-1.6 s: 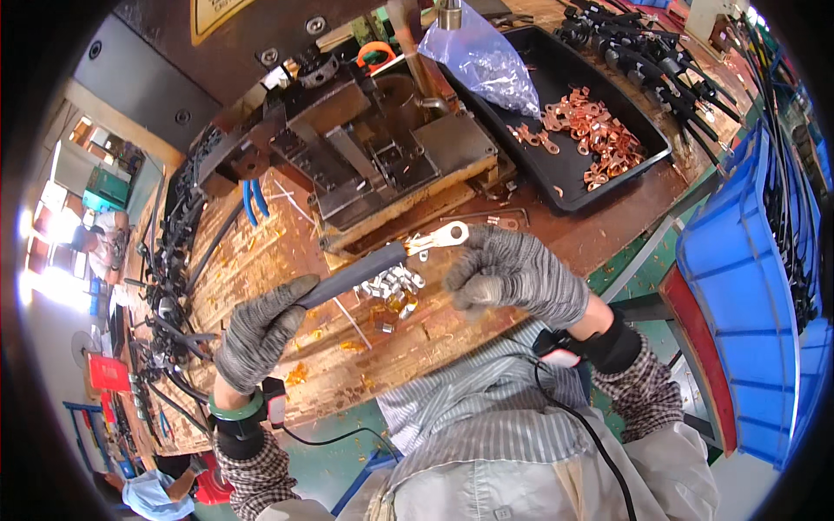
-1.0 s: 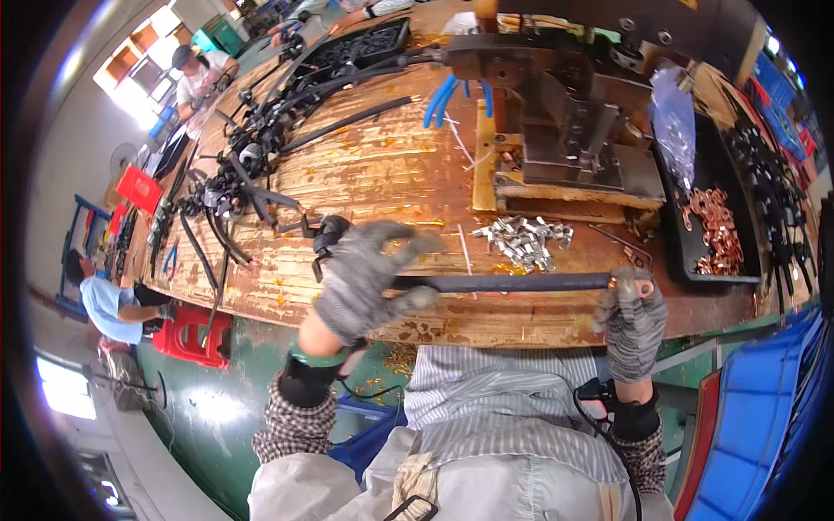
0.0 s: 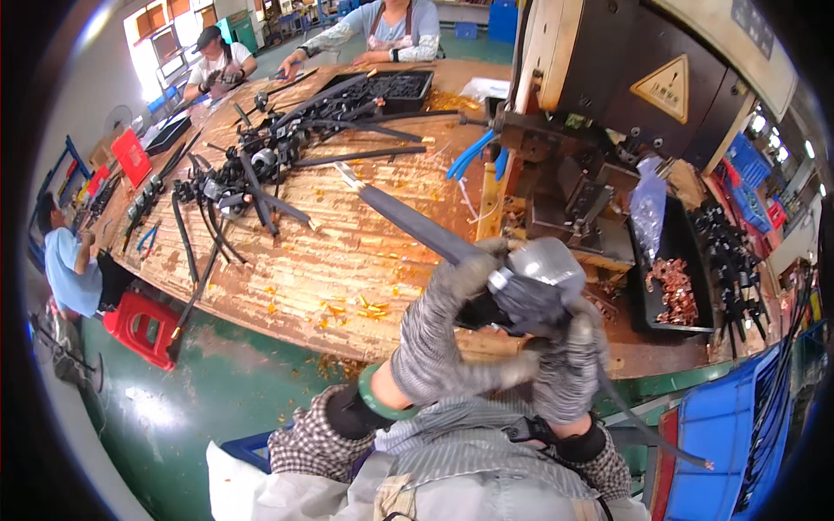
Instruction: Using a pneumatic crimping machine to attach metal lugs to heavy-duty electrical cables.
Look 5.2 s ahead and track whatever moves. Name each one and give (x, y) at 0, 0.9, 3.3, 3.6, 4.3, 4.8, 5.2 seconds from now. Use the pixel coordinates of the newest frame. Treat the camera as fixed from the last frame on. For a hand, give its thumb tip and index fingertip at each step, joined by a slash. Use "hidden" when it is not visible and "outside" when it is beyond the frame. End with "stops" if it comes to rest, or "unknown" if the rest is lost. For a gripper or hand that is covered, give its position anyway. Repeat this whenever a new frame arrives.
black cable assembly with connector and lugs: (528, 289) (591, 340) hidden (272, 132) (392, 277) stops
left hand: (522, 352)/(480, 262) (449, 286)/(460, 245) unknown
right hand: (591, 329)/(565, 297) (648, 344)/(634, 331) (444, 458)/(416, 444) (554, 341)/(521, 338) (521, 333)/(510, 343) (521, 330)/(513, 339) (516, 330)/(518, 331)

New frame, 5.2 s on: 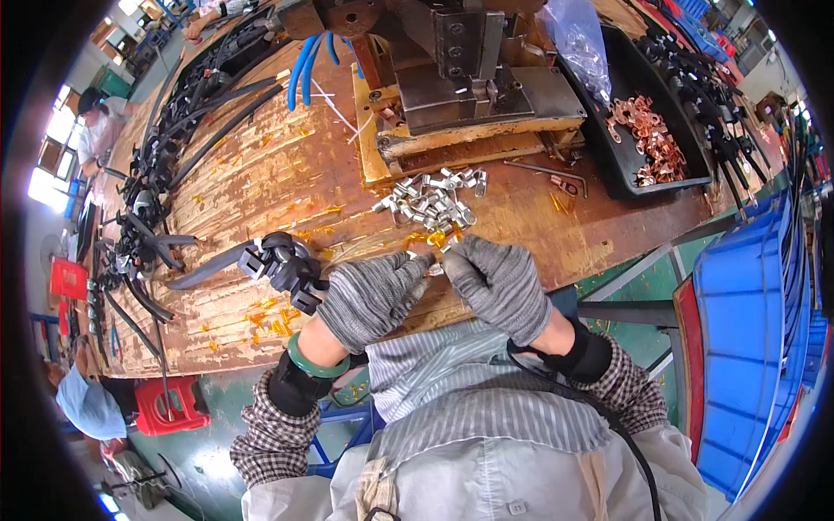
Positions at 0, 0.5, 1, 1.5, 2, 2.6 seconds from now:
black cable assembly with connector and lugs: (284, 264) (287, 258) (294, 257) (301, 267) (232, 278) (226, 218)
left hand: (418, 287)/(425, 261) (425, 276)/(421, 256) (276, 282)/(246, 290) (329, 282)/(303, 253) (311, 307)/(231, 236) (279, 274)/(215, 175)
right hand: (450, 261)/(457, 259) (461, 253)/(461, 259) (462, 252)/(472, 268) (471, 266)/(476, 282) (516, 204)/(513, 225) (532, 197)/(496, 214)

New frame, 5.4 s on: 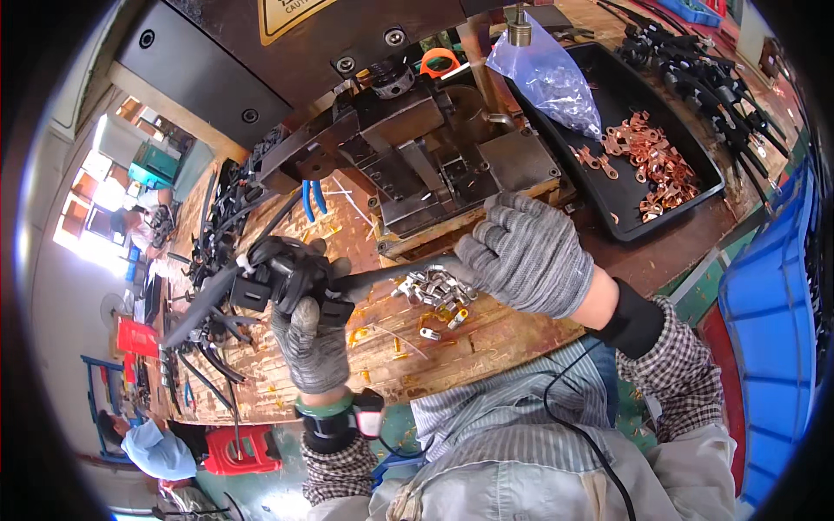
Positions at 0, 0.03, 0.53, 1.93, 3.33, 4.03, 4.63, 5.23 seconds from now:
black cable assembly with connector and lugs: (287, 276) (285, 281) (289, 260) (290, 231) (295, 229) (286, 232) (285, 338) (254, 359)
left hand: (311, 311)/(296, 250) (310, 313)/(295, 253) (311, 275)/(301, 235) (272, 247)/(280, 219) (279, 244)/(277, 218) (273, 242)/(278, 218) (311, 343)/(303, 316) (278, 371)/(274, 346)
right hand: (463, 265)/(475, 247) (462, 262)/(481, 248) (492, 178)/(500, 178) (442, 169)/(441, 182) (442, 177)/(453, 191) (514, 167)/(518, 188) (449, 343)/(466, 351) (434, 359)/(430, 329)

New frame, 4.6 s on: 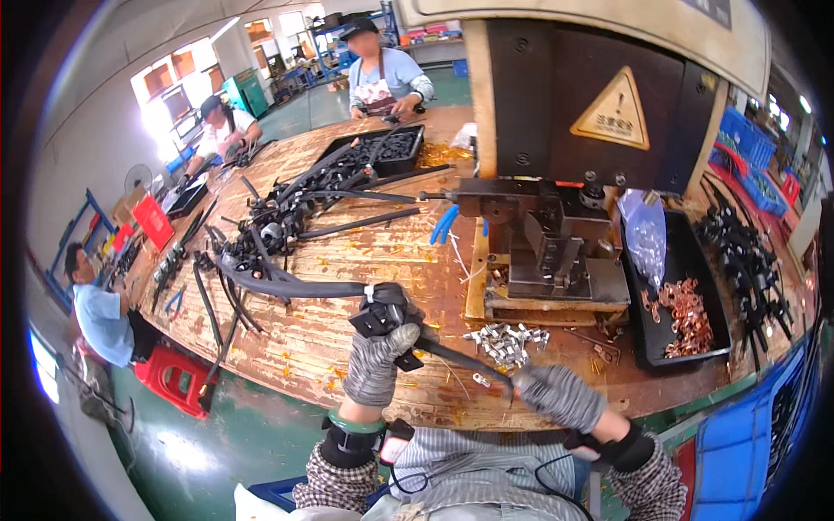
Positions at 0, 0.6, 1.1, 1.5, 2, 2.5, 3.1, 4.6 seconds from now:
black cable assembly with connector and lugs: (386, 317) (351, 317) (454, 357) (575, 338) hidden hidden hidden hidden
left hand: (416, 331)/(408, 308) (381, 338)/(378, 317) (487, 399)/(462, 341) (529, 370)/(547, 307) (533, 480)/(568, 427) (521, 390)/(522, 355) (541, 402)/(549, 366) (368, 383)/(363, 361)
right hand: (516, 381)/(514, 397) (505, 387)/(507, 365) (487, 433)/(503, 357) (551, 368)/(573, 310) unknown

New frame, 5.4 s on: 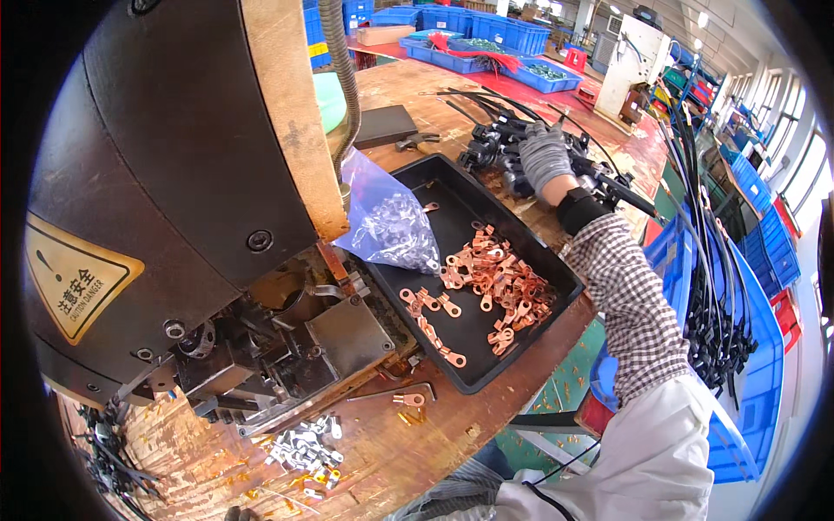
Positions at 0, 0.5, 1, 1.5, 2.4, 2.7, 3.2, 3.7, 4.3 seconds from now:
pair of black cable assemblies with copper lugs: hidden hidden hidden hidden hidden hidden hidden (593, 121) (650, 42)
left hand: outside/(235, 510) outside/(238, 512) outside/(244, 515) (256, 520)/(241, 506) (255, 514)/(241, 503) (258, 520)/(237, 508) outside/(238, 515) (252, 520)/outside outside/(244, 508)
right hand: (533, 151)/(529, 142) (528, 150)/(535, 137) (482, 192)/(502, 163) (525, 261)/(535, 237) (610, 115)/(608, 117) (580, 157)/(590, 152) (554, 157)/(556, 140) (597, 103)/(597, 100) unknown

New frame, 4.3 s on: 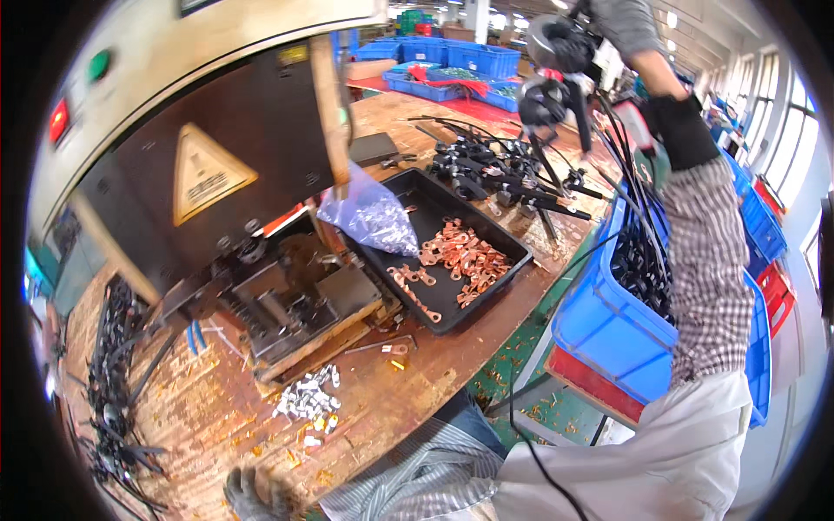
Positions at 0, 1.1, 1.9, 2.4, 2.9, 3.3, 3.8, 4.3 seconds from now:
pair of black cable assemblies with copper lugs: (560, 59) (185, 456) (213, 438) (228, 442) (235, 439) stops
left hand: (274, 488)/(247, 469) outside/(188, 477) (168, 480)/(149, 447) (177, 479)/(166, 453) (191, 469)/(163, 442) (196, 476)/(165, 453) (189, 475)/(161, 457) (197, 482)/(166, 463)

